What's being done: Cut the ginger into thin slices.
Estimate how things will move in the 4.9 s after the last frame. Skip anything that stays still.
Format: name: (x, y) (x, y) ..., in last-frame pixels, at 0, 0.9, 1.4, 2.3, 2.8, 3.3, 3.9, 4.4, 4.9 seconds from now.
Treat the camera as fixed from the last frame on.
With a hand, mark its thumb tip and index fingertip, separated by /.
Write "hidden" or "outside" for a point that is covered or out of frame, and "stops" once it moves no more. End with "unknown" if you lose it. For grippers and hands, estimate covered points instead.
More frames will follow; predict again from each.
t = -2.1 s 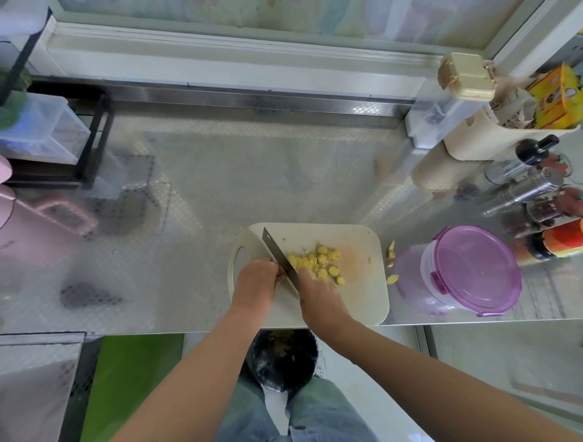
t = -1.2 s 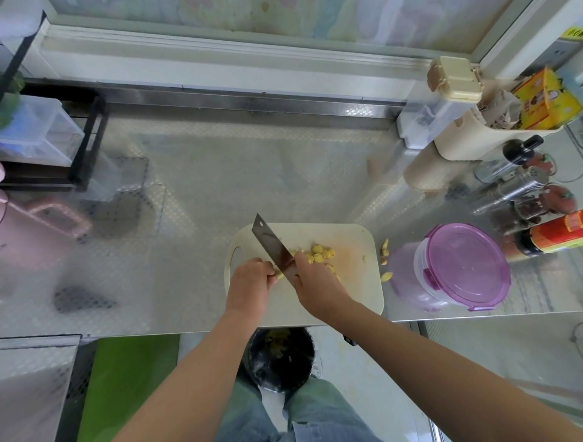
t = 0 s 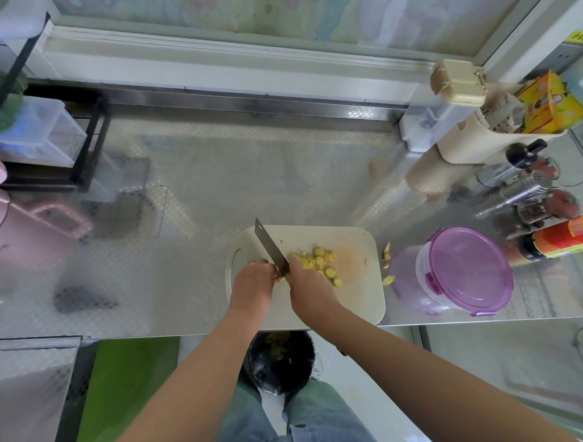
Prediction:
left hand: (274, 273)/(275, 275) (274, 272)/(276, 273) (272, 275)/(269, 286) (273, 272)/(276, 275) (272, 278)/(270, 289) (270, 277)/(271, 286) (268, 295)/(269, 284) (273, 271)/(274, 268) (272, 270)/(274, 266)
right hand: (303, 282)/(292, 269) (299, 280)/(290, 272) (298, 270)/(298, 268) (300, 279)/(291, 272) (296, 268)/(299, 266) (299, 276)/(296, 269) (297, 271)/(299, 266) (302, 278)/(297, 267) (302, 278)/(295, 265)

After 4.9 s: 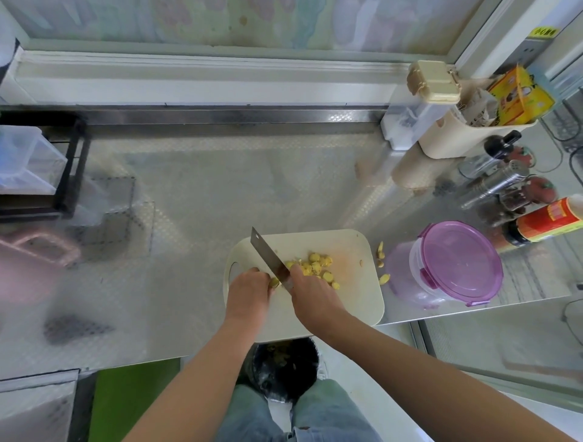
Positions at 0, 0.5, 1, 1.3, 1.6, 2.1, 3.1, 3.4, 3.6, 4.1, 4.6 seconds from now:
steel cleaver with black handle: (272, 260) (275, 262) (271, 258) (277, 246) (272, 258) (273, 260) (271, 261) (276, 266) (272, 262) (268, 259) (270, 263)
right hand: (300, 286)/(292, 273) (300, 288)/(293, 278) (297, 286)/(292, 279) (296, 271)/(298, 270) (297, 281)/(294, 275) (301, 286)/(295, 277) (297, 288)/(290, 280) (299, 293)/(293, 283) (296, 290)/(291, 282) (292, 286)/(289, 280) (296, 293)/(289, 284)

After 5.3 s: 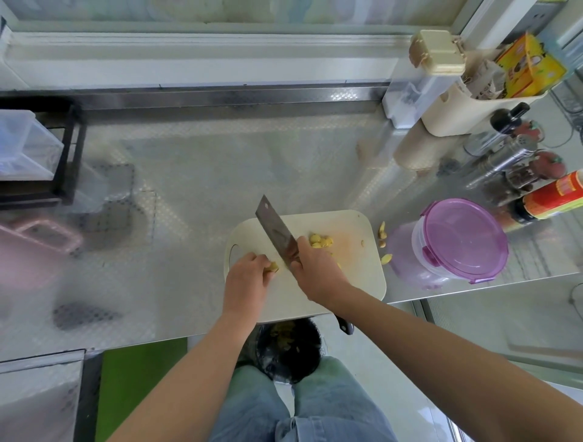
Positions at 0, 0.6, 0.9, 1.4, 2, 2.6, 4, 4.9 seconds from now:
steel cleaver with black handle: (280, 235) (274, 246) (268, 240) (270, 244) (270, 244) (268, 241) (267, 243) (275, 242)
right hand: (295, 258)/(300, 256) (300, 271)/(294, 265) (294, 268)/(288, 262) (295, 273)/(288, 266) (295, 274)/(289, 267) (292, 273)/(287, 265) (290, 276)/(284, 266) (291, 271)/(293, 264)

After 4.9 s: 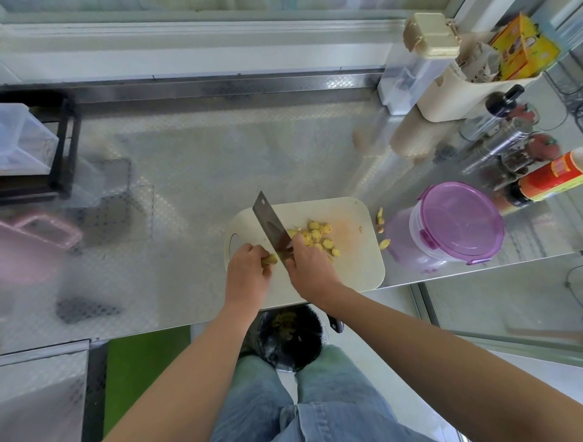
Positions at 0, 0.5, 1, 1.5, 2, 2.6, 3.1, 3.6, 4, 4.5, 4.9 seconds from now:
steel cleaver with black handle: (274, 230) (269, 233) (266, 232) (260, 227) (266, 233) (270, 241) (265, 236) (270, 229) (270, 233) (266, 237) (267, 239)
left hand: (266, 264)/(267, 257) (270, 260)/(268, 257) (267, 261)/(268, 261) (266, 257)/(267, 260) (267, 257)/(267, 258) (268, 254)/(266, 256) (267, 273)/(266, 273) (271, 265)/(268, 260) stops
right hand: (290, 257)/(293, 250) (294, 255)/(293, 248) (294, 254)/(289, 250) (288, 253)/(282, 247) (295, 262)/(289, 254) (301, 269)/(291, 253) (293, 267)/(286, 256) (290, 251)/(293, 246) (299, 256)/(296, 247) (298, 259)/(293, 254) (301, 263)/(291, 254)

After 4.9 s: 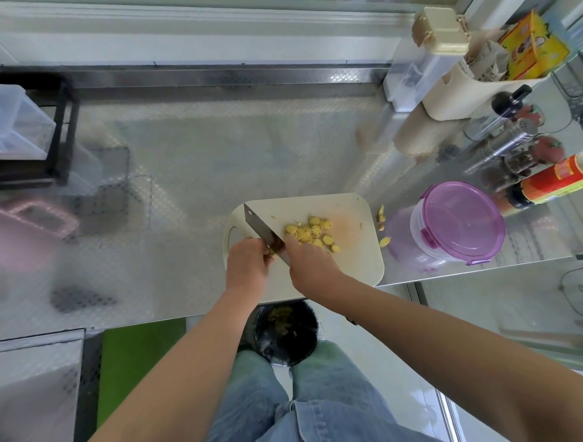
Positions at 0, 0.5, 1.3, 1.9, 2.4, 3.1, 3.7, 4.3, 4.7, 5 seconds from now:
right hand: (301, 259)/(291, 249) (293, 255)/(285, 248) (301, 264)/(292, 258) (286, 250)/(289, 245) (289, 255)/(291, 252) (292, 256)/(286, 249) (302, 263)/(290, 254) (291, 258)/(284, 250) (294, 263)/(286, 251) (293, 262)/(287, 252)

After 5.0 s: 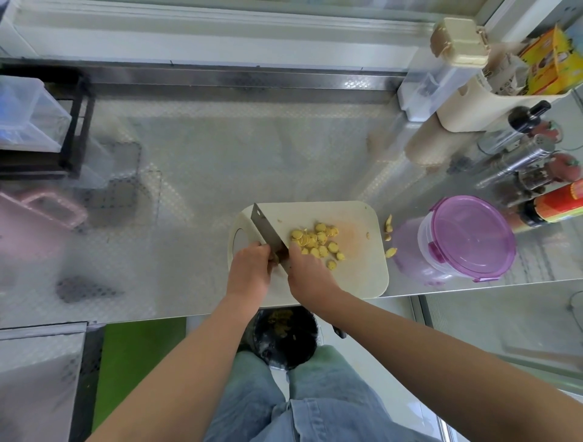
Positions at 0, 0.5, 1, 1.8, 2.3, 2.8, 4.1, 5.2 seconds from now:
right hand: (297, 268)/(292, 258) (297, 266)/(290, 259) (300, 268)/(291, 260) (292, 252)/(300, 250) (293, 258)/(295, 252) stops

